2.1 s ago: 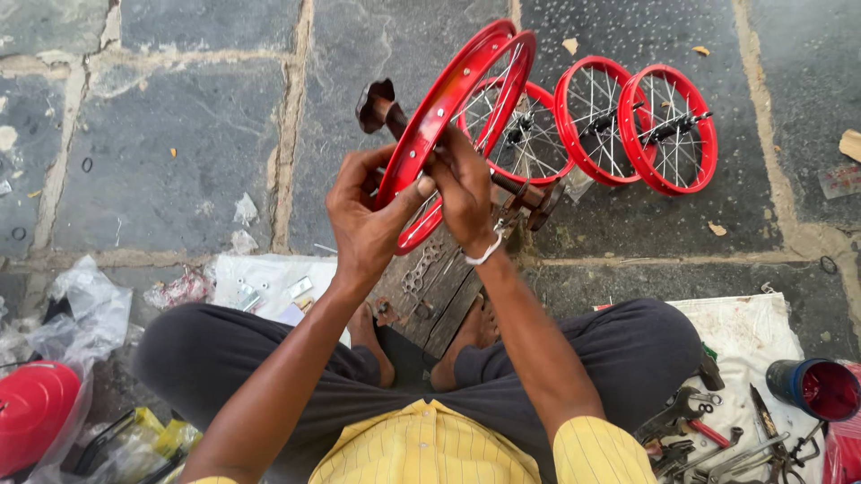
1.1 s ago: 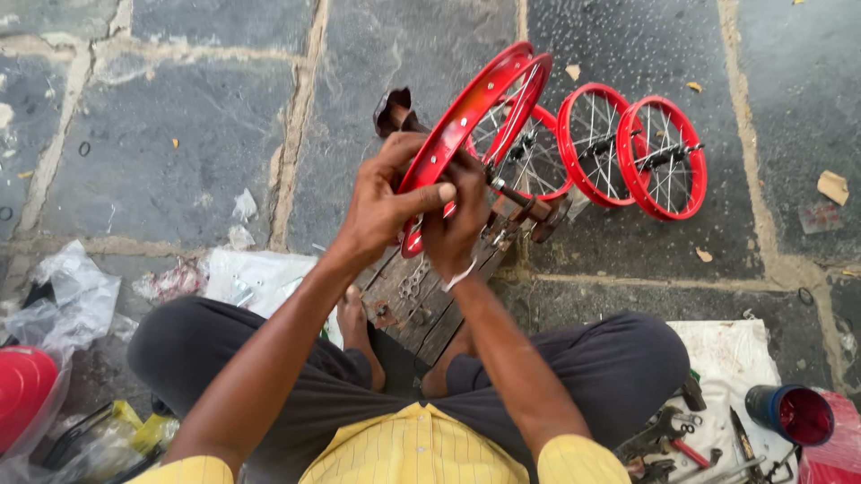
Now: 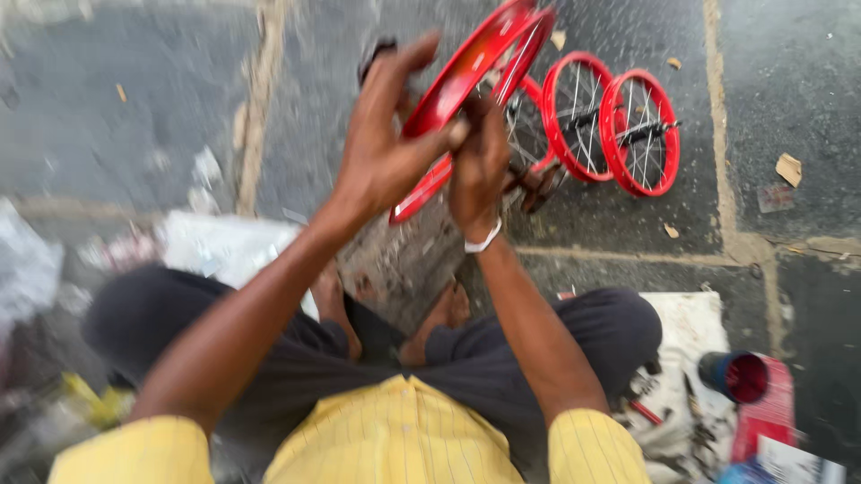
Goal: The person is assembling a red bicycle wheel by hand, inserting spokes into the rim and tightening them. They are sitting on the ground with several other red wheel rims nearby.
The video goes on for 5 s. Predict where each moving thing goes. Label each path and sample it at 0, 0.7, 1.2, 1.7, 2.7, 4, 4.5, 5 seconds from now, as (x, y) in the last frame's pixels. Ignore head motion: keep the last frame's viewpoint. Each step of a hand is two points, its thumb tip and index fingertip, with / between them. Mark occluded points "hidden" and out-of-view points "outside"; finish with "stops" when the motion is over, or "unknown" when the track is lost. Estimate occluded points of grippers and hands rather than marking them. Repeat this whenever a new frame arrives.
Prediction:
red spoked bicycle wheel: (471, 110) (460, 102) (454, 107) (453, 123) (459, 137) (463, 133) (454, 139) (472, 121)
round metal spoke wrench: (472, 110) (469, 128) (467, 142) (501, 174) (470, 184) (472, 186) (467, 190) (452, 156)
left hand: (458, 130)/(431, 44) (470, 137)/(434, 70) (452, 164)/(457, 104) (394, 127)/(411, 115) (415, 232)/(399, 206) (451, 174)/(428, 131) (418, 221)/(396, 201) (435, 179)/(414, 129)
right hand: (463, 118)/(463, 89) (469, 118)/(476, 105) (447, 134)/(460, 115) (485, 193)/(493, 180) (466, 196)/(471, 180) (465, 194)/(471, 177) (457, 198)/(463, 185) (439, 171)/(461, 143)

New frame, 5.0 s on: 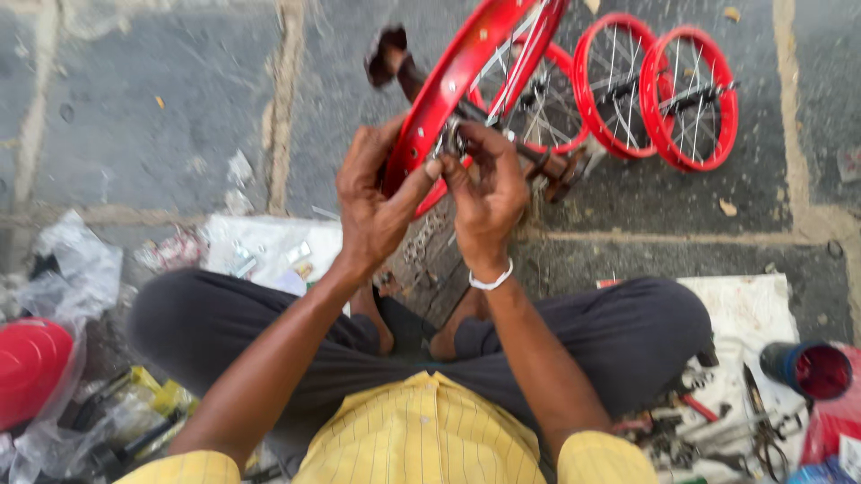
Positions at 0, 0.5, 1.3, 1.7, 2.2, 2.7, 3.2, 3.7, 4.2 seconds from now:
red spoked bicycle wheel: (471, 101) (465, 77) (471, 71) (464, 81) (474, 91) (475, 77) (467, 74) (471, 74) (479, 64)
round metal spoke wrench: (453, 140) (441, 128) (451, 103) (444, 121) hidden hidden hidden hidden (453, 114)
left hand: (436, 166)/(410, 115) (429, 150)/(402, 106) (442, 129)/(411, 68) (434, 136)/(408, 97) (448, 137)/(436, 83) (447, 129)/(429, 67) (439, 125)/(415, 78) (446, 123)/(428, 69) (445, 150)/(416, 97)
right hand: (440, 157)/(462, 125) (427, 127)/(417, 93) (440, 106)/(453, 76) (425, 116)/(437, 65) (417, 105)/(443, 75) (426, 100)/(458, 79) (426, 98)/(453, 79) (426, 98)/(451, 71) (450, 134)/(464, 104)

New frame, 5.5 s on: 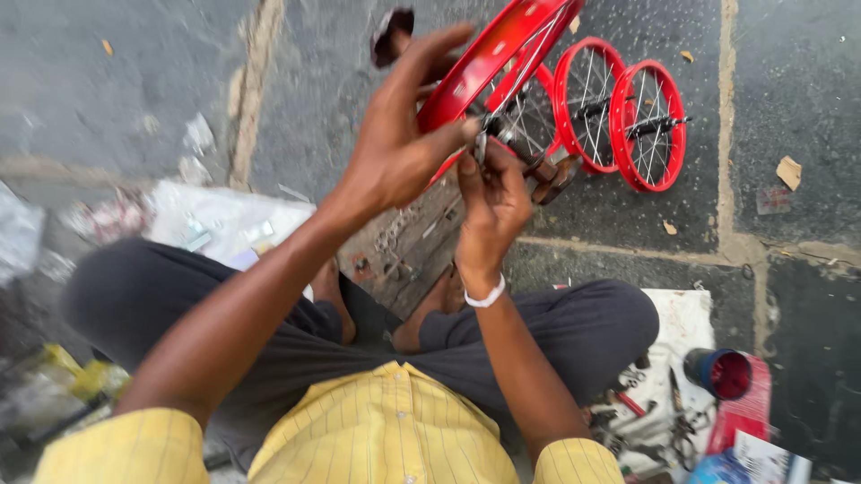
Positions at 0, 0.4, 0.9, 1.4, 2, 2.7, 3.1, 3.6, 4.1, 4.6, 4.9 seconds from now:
red spoked bicycle wheel: (495, 78) (476, 103) (469, 109) (471, 115) (471, 106) (479, 90) (477, 71) (480, 88) (496, 70) (494, 113) (467, 121)
round metal spoke wrench: (480, 142) (461, 207) (469, 156) (469, 162) (469, 163) (458, 127) (455, 109) (461, 143) (466, 170) (469, 191) (477, 166)
left hand: (480, 118)/(462, 47) (314, 127)/(349, 142) (365, 166)/(380, 180) (421, 208)/(399, 182) (421, 194)/(404, 181) (445, 144)/(425, 76) (445, 120)/(421, 70) (460, 121)/(446, 80) (481, 98)/(454, 26) (335, 137)/(358, 148) (359, 153)/(380, 167)
right hand: (468, 163)/(474, 150) (454, 211)/(461, 204) (465, 172)/(469, 157) (465, 171)/(471, 154) (464, 171)/(469, 156) (440, 124)/(448, 89) (423, 96)/(446, 73) (431, 101)/(456, 87) (471, 90)/(485, 75) (460, 193)/(468, 177) (473, 176)/(477, 159)

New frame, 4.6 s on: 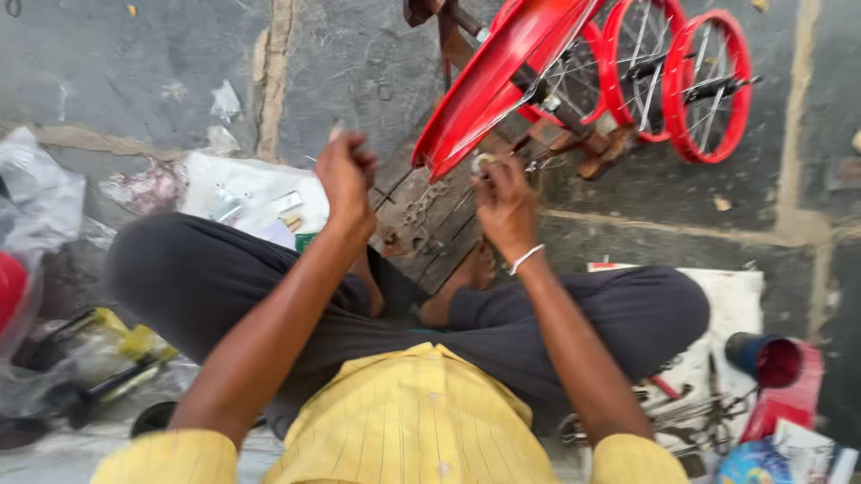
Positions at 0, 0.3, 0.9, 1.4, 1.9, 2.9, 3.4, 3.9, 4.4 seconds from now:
red spoked bicycle wheel: (511, 74) (481, 83) (480, 86) (477, 86) (478, 56) (485, 40) (500, 48) (506, 51) (507, 60)
round metal spoke wrench: (483, 164) (491, 134) (489, 135) (485, 140) (464, 138) (465, 80) (477, 91) (485, 99) (525, 68)
left hand: (335, 108)/(361, 118) (363, 125)/(386, 139) (424, 183)/(412, 152) (438, 178)/(419, 160) (429, 171)/(398, 107) (451, 107)/(428, 49) (462, 119)/(439, 58) (473, 122)/(448, 62) (506, 65)/outside
right hand: (472, 167)/(482, 149) (486, 146)/(491, 127) (482, 144)/(487, 129) (478, 144)/(484, 127) (452, 159)/(471, 136) (445, 68)/outside (460, 83)/(456, 41) (446, 90)/(478, 49) (502, 92)/(519, 69)

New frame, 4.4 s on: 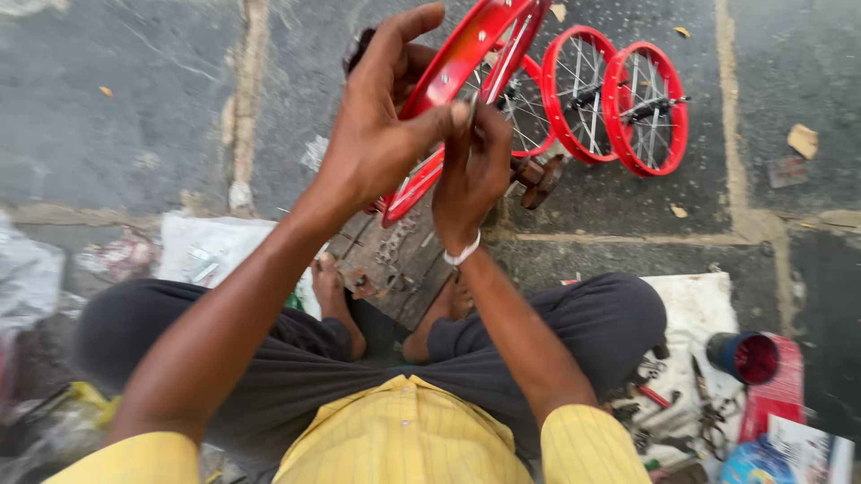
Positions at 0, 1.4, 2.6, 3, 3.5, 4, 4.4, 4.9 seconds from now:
red spoked bicycle wheel: (464, 105) (448, 120) (444, 121) (442, 122) (448, 124) (446, 107) stops
round metal spoke wrench: (474, 110) (461, 179) (459, 174) (458, 175) (422, 168) (413, 156) stops
left hand: (447, 111)/(423, 41) (390, 227)/(381, 205) (412, 224)/(392, 200) (407, 219)/(389, 202) (405, 202)/(384, 152) (402, 171)/(373, 128) (408, 168)/(390, 119) (411, 164)/(390, 119)
right hand: (456, 133)/(470, 111) (453, 183)/(458, 167) (453, 183)/(457, 166) (450, 182)/(455, 166) (414, 188)/(428, 160) (391, 148)/(398, 111) (397, 162)/(414, 132) (407, 152)/(411, 117)

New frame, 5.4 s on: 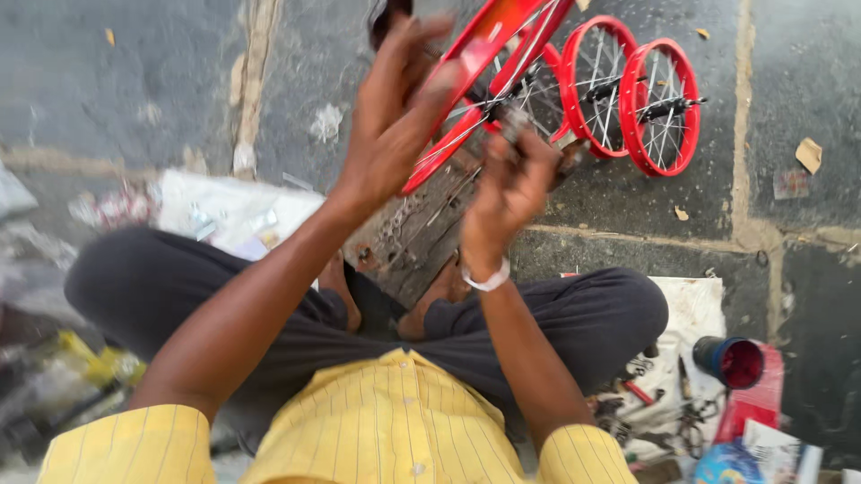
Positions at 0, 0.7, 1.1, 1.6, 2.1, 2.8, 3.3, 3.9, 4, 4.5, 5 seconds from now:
red spoked bicycle wheel: (484, 87) (475, 80) (475, 80) (475, 80) (475, 80) (475, 80) (475, 80) (475, 80) (475, 80) (470, 91) (477, 53)
round metal spoke wrench: (514, 124) (513, 268) (537, 242) (505, 228) (506, 219) hidden hidden hidden hidden hidden (481, 173)
left hand: (428, 95)/(426, 71) (486, 106)/(450, 113) (505, 116)/(486, 114) (508, 117)/(489, 112) (514, 115)/(498, 111) (502, 109)/(465, 117) (490, 109)/(459, 124) (386, 160)/(388, 155) (393, 170)/(394, 164) (444, 197)/(423, 168) (424, 177)/(407, 149)
right hand: (499, 150)/(514, 134) (508, 279)/(511, 276) (537, 251)/(541, 249) (507, 236)/(512, 233) (493, 224)/(501, 212) (520, 179)/(514, 160) (511, 166)/(506, 150) (502, 159)/(499, 141) (502, 157)/(498, 139) (502, 158)/(497, 139) (475, 185)/(481, 169)

